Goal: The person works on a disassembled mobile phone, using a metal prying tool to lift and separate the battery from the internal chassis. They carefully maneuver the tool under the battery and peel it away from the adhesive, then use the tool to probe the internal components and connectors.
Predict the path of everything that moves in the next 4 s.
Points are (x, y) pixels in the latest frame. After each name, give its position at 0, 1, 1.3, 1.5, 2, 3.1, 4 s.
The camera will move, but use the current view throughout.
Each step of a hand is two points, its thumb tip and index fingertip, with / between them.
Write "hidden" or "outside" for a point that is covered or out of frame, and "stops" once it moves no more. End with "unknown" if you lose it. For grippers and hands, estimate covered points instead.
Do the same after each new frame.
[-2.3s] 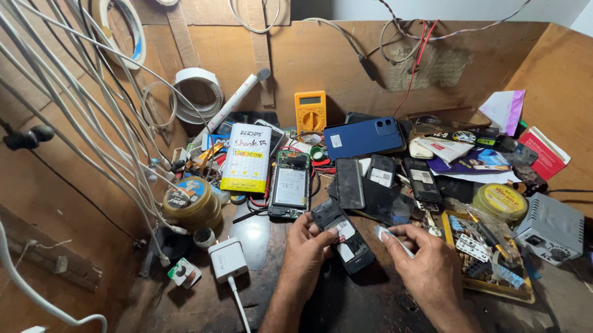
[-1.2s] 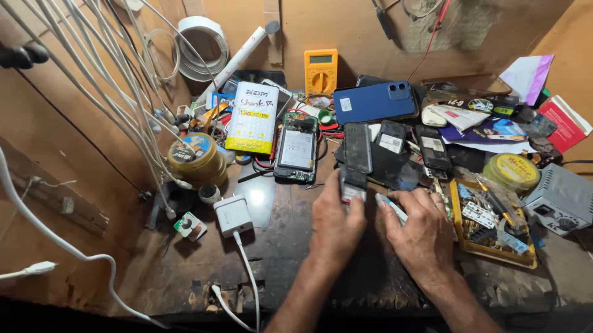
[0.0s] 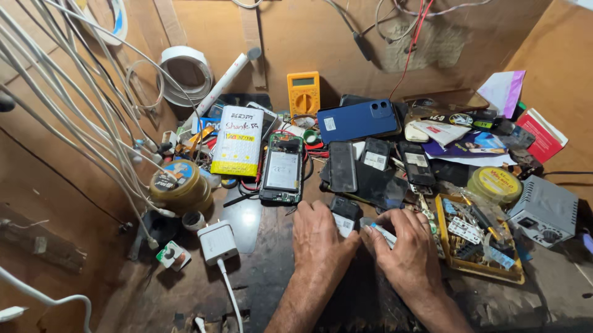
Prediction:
small keypad phone with blue circuit board: (345, 217) (342, 231) (344, 235) (344, 230) (339, 215) (339, 212) (357, 221)
black phone back housing: (345, 217) (342, 231) (344, 235) (344, 230) (339, 215) (339, 212) (357, 221)
metal prying tool: (382, 233) hidden hidden hidden hidden hidden (407, 203)
left hand: (353, 234)/(327, 218) (348, 232)/(344, 217) (331, 207)/(332, 196) (327, 205)/(328, 194) (328, 196)/(321, 180) (330, 201)/(331, 187) (352, 227)/(350, 203)
right hand: (370, 231)/(383, 224) (349, 200)/(343, 207) (346, 215)/(342, 211) (350, 223)/(351, 222) (361, 216)/(355, 215) (357, 219)/(349, 223) (394, 207)/(392, 216)

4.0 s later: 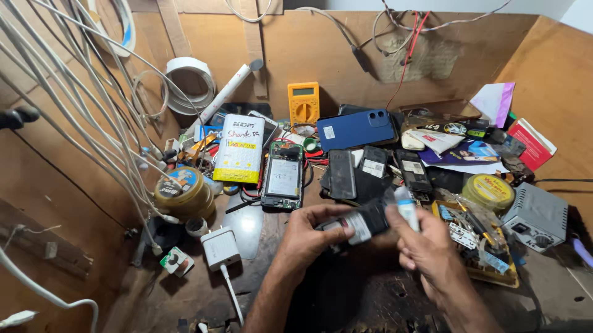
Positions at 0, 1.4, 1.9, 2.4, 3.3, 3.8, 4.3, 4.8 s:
small keypad phone with blue circuit board: (357, 227) (339, 233) stops
black phone back housing: (357, 227) (339, 233) stops
metal prying tool: (406, 209) (354, 213) (349, 212) (346, 210) (354, 209) (347, 209) stops
left hand: (353, 233)/(350, 209) (326, 221)/(323, 195) stops
right hand: (393, 213)/(391, 222) (346, 218)/(342, 202) (343, 218)/(339, 201) (345, 219)/(339, 204) (346, 213)/(344, 199) (341, 215)/(337, 198) (340, 215)/(334, 202) (346, 209)/(342, 202)

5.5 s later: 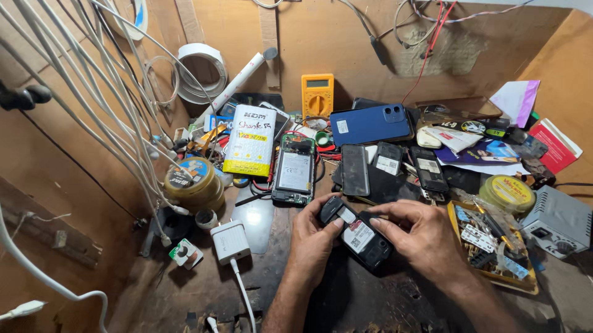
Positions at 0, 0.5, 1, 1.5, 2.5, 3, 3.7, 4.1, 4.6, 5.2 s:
small keypad phone with blue circuit board: (356, 233) (358, 235) (357, 235) (352, 232) (350, 216) (340, 207) (349, 211) (353, 213) (354, 216) (355, 219)
black phone back housing: (356, 233) (358, 235) (357, 235) (352, 232) (350, 216) (340, 207) (349, 211) (353, 213) (354, 216) (355, 219)
metal prying tool: (378, 218) (400, 238) (397, 239) (390, 243) (391, 206) (398, 223) (409, 193) (385, 215) (388, 221) (389, 223)
left hand: (342, 220)/(340, 196) (343, 222)/(341, 196) (343, 219)/(340, 196) (339, 219)/(332, 198) (350, 227)/(352, 220) (355, 213)/(344, 211) (360, 227)/(348, 186) (362, 230)/(349, 189) (362, 234)/(350, 195) (363, 238)/(352, 198)
right hand: (372, 225)/(372, 214) (394, 243)/(388, 228) (399, 242)/(394, 230) (354, 266)/(380, 215) (364, 217)/(362, 218) (369, 228)/(368, 228) (409, 192)/(373, 210) (378, 214)/(383, 211) (375, 216)/(378, 203) (375, 219)/(378, 206)

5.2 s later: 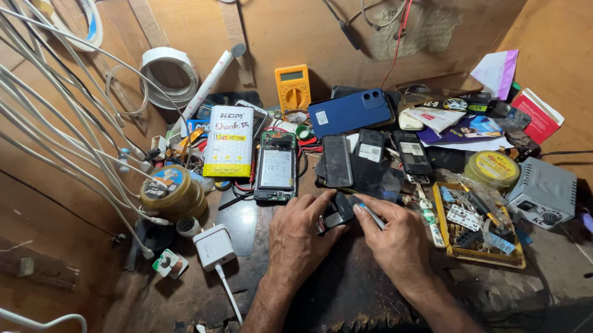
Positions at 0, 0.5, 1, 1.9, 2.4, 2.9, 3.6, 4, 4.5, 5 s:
small keypad phone with blue circuit board: (335, 213) (337, 212) (340, 213) (321, 189) (314, 194) (324, 196) stops
black phone back housing: (335, 213) (337, 212) (340, 213) (321, 189) (314, 194) (324, 196) stops
metal prying tool: (370, 213) (367, 208) (375, 218) (384, 204) (377, 214) (374, 217) (375, 218) (377, 222) (362, 211) (375, 226)
left hand: (345, 230)/(331, 191) (350, 229)/(331, 194) (353, 229)/(333, 194) (331, 177)/(314, 181) (327, 183)/(311, 179) (311, 193)/(314, 180) (317, 197)/(310, 179) (318, 196)/(310, 179) (318, 197)/(305, 181) (318, 197)/(310, 182)
right hand: (356, 210)/(358, 196) (364, 209)/(355, 204) (370, 202)/(359, 206) (349, 218)/(352, 210) (366, 210)/(367, 198) (362, 213)/(366, 201) (365, 216)/(366, 202) (363, 218)/(364, 203) (359, 219)/(359, 206) (364, 212)/(362, 209)

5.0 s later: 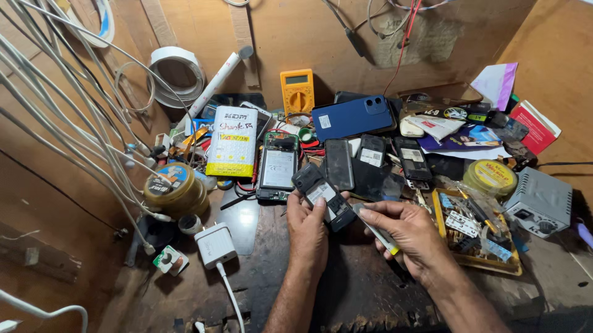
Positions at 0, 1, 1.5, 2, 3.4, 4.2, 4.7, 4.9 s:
small keypad phone with blue circuit board: (324, 197) (331, 193) (330, 193) (327, 195) (337, 203) stops
black phone back housing: (324, 197) (318, 196) (308, 194) (342, 169) stops
metal prying tool: (375, 228) (372, 213) (388, 209) (405, 205) (358, 182) (357, 183) (362, 207) (363, 214)
left hand: (320, 198)/(312, 183) (311, 188)/(319, 171) (311, 187)/(315, 167) (305, 187)/(317, 172) (339, 207)/(335, 175) (336, 208)/(332, 178) (336, 212)/(327, 181) (336, 211)/(327, 180)
right hand: (365, 214)/(363, 211) (333, 228)/(359, 212) (343, 212)/(357, 208) (377, 190)/(381, 194) (357, 181)/(359, 172) (358, 183)/(357, 175) (360, 216)/(368, 208) (351, 213)/(359, 204)

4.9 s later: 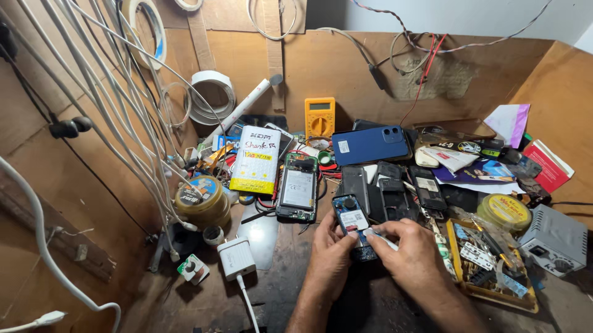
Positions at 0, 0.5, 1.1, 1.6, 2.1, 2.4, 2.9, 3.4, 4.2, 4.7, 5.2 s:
metal prying tool: (382, 240) (383, 238) (381, 238) (388, 222) (369, 206) (360, 203) (358, 203) (357, 200) (359, 201) (363, 190) (370, 208)
right hand: (370, 238)/(377, 230) (370, 232)/(374, 224) (365, 233)/(369, 224) (368, 229)/(373, 220) (361, 214)/(348, 208) (353, 209)/(348, 206) (349, 207)/(343, 205) (348, 205)/(347, 204) (349, 207)/(345, 205) (354, 196)/(350, 200) (375, 205)/(375, 205)

